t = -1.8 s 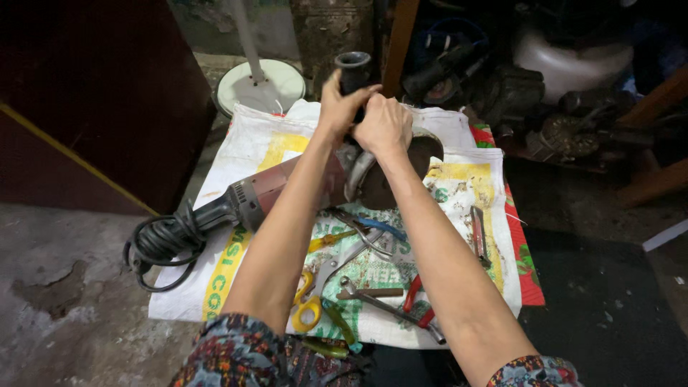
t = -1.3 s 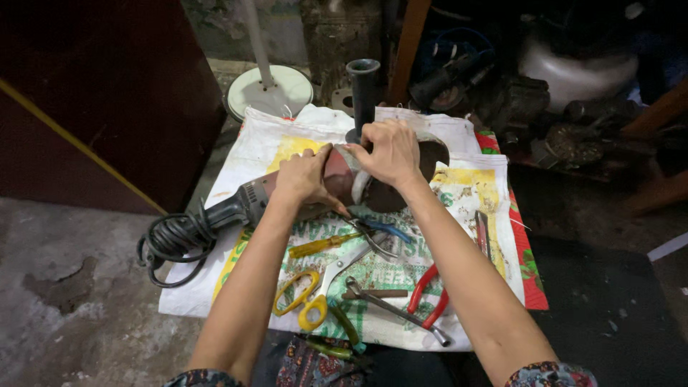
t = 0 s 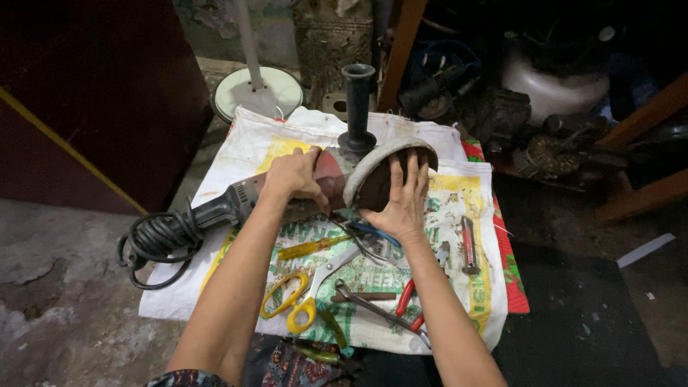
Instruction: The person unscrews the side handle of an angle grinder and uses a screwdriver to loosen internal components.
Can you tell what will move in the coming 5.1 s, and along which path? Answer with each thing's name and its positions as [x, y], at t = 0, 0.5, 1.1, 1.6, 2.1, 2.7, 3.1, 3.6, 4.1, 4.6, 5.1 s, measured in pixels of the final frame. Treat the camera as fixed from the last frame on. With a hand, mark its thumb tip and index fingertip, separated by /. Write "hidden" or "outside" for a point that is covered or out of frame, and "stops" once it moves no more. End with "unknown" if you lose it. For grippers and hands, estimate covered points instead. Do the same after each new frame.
left hand: [323, 212]/[315, 153] [322, 212]/[315, 158] [319, 209]/[316, 154] [316, 204]/[320, 154] [316, 206]/[321, 153] [314, 205]/[322, 157] [311, 202]/[318, 156] [315, 208]/[315, 146] [318, 205]/[322, 142] [308, 202]/[315, 146] [303, 199]/[316, 144]
right hand: [360, 211]/[393, 153] [357, 214]/[401, 153] [359, 193]/[424, 152] [356, 197]/[426, 153] [357, 215]/[393, 157] [353, 211]/[410, 156] [356, 203]/[409, 154] [357, 217]/[393, 157] [357, 192]/[425, 155] [354, 213]/[370, 139] [366, 211]/[416, 172]

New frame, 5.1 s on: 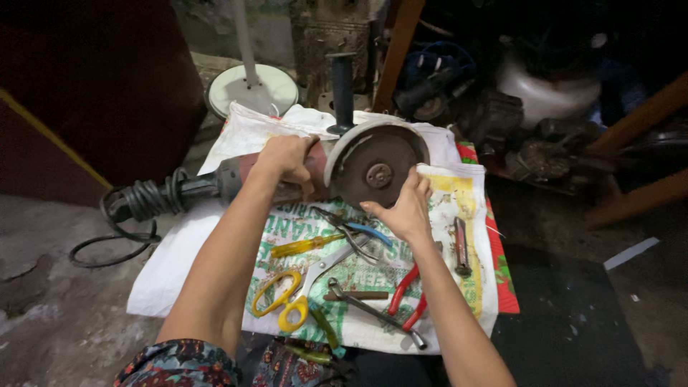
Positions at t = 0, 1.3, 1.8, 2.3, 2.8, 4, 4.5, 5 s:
right hand: [364, 207]/[414, 168] [362, 213]/[384, 140] [343, 189]/[410, 166] [359, 214]/[375, 134] [360, 211]/[405, 159] [359, 213]/[375, 130] [364, 196]/[395, 166] [364, 215]/[362, 139]

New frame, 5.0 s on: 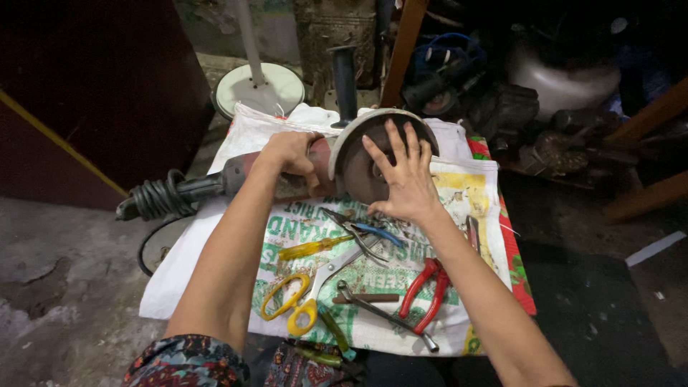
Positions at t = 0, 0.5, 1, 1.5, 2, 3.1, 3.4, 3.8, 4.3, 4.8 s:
right hand: [367, 214]/[364, 136] [371, 190]/[401, 192] [376, 181]/[386, 158] [375, 181]/[387, 156] [368, 174]/[396, 165] [373, 163]/[397, 170] [368, 177]/[397, 168] [379, 184]/[379, 160] [369, 167]/[396, 170] [370, 178]/[397, 171]

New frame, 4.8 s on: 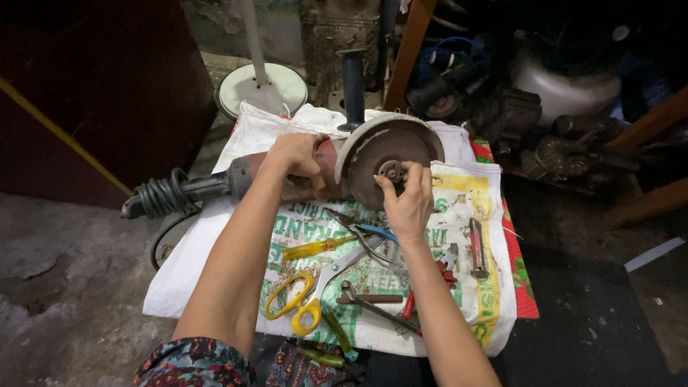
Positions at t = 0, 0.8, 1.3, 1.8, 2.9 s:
red angle grinder with black side handle: [321, 168] [320, 175] [328, 181] [330, 185] [330, 191]
left hand: [314, 191]/[327, 140] [319, 207]/[330, 140] [344, 180]/[349, 129] [397, 168]/[389, 163] [351, 170]/[393, 180]
right hand: [377, 177]/[404, 170] [376, 143]/[387, 153] [385, 183]/[394, 187] [418, 168]/[417, 167] [385, 167]/[367, 169]

